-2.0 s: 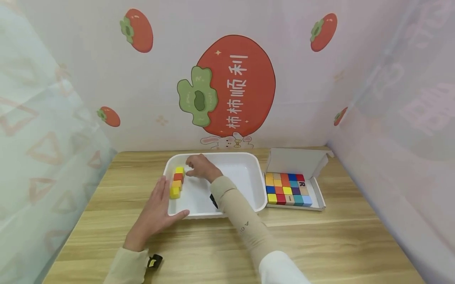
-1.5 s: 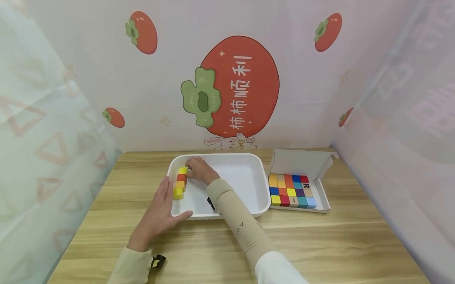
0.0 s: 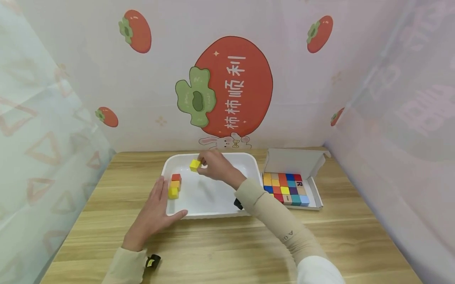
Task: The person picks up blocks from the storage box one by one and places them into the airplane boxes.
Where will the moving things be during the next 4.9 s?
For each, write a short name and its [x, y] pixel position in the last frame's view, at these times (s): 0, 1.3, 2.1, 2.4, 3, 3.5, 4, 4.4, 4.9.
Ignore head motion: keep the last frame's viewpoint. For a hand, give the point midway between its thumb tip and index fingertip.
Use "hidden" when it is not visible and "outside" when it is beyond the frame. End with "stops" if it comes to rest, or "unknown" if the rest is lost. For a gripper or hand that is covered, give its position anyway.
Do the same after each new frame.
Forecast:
yellow wooden block: [195, 165] [249, 172] [298, 179] [305, 177] stops
right hand: [196, 167] [252, 175] [303, 182] [309, 181] [310, 181] [308, 185] [314, 186] [302, 183] [275, 173]

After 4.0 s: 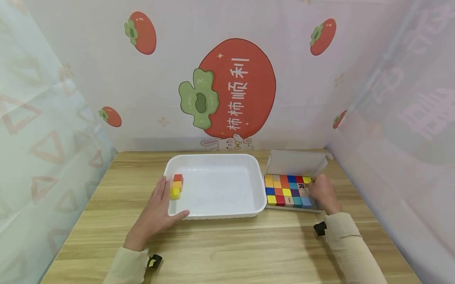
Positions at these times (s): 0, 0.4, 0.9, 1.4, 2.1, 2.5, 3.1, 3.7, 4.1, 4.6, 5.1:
red-orange wooden block: [178, 178] [178, 178] [178, 178] [178, 178] [178, 178] [178, 178] [179, 177] [184, 174] [189, 172] [195, 169] [211, 169]
right hand: [316, 188] [304, 185] [277, 174] [238, 170] [200, 162] [185, 174] [178, 180] [184, 177] [189, 174] [195, 172] [210, 172]

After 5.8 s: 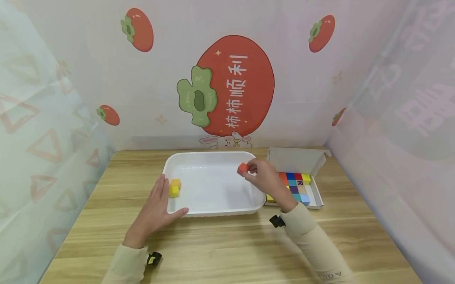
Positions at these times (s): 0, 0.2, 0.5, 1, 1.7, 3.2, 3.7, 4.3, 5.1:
red-orange wooden block: [243, 169] [256, 169] [277, 170] [302, 171] [311, 180] [308, 183] stops
right hand: [245, 172] [258, 172] [279, 173] [306, 174] [314, 184] [313, 191] [293, 173] [254, 162] [201, 159]

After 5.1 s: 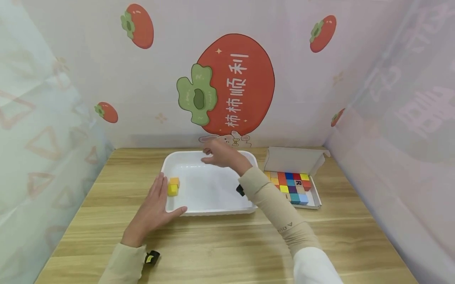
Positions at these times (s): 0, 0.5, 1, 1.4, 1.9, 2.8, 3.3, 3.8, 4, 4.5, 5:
light orange wooden block: [174, 181] [174, 181] [174, 181] [175, 181] [182, 176] [216, 164] [237, 170] [267, 173] [280, 175] [303, 182] [311, 187]
right hand: [201, 158] [184, 176] [176, 183] [176, 184] [183, 178] [218, 166] [240, 174] [270, 179] [283, 180] [306, 186] [315, 192]

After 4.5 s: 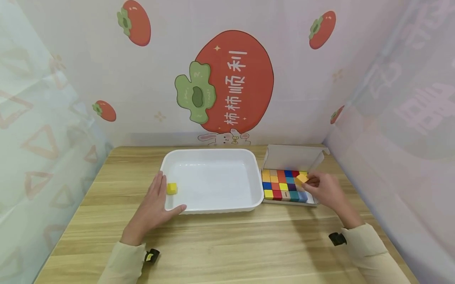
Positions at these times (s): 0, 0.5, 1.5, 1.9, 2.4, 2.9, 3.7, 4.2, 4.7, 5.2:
light orange wooden block: [302, 180] [311, 185] [308, 188] [308, 188] hidden hidden [308, 189] stops
right hand: [305, 184] [314, 190] [310, 196] [316, 196] [309, 190] [274, 181] [215, 164] [191, 170] [175, 186] [173, 190]

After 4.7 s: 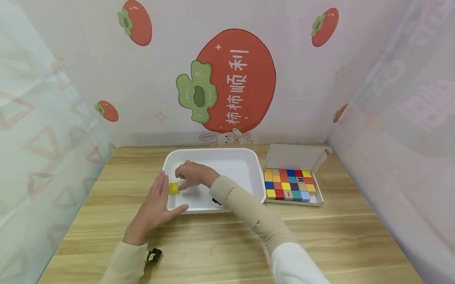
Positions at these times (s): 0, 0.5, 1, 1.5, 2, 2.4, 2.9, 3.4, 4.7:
yellow wooden block: [173, 189] [174, 188] [182, 181] [199, 174] [224, 174] [243, 174] [282, 175] [314, 185] [313, 195]
right hand: [177, 186] [175, 190] [183, 183] [200, 177] [226, 177] [245, 178] [285, 180] [317, 191] [317, 204]

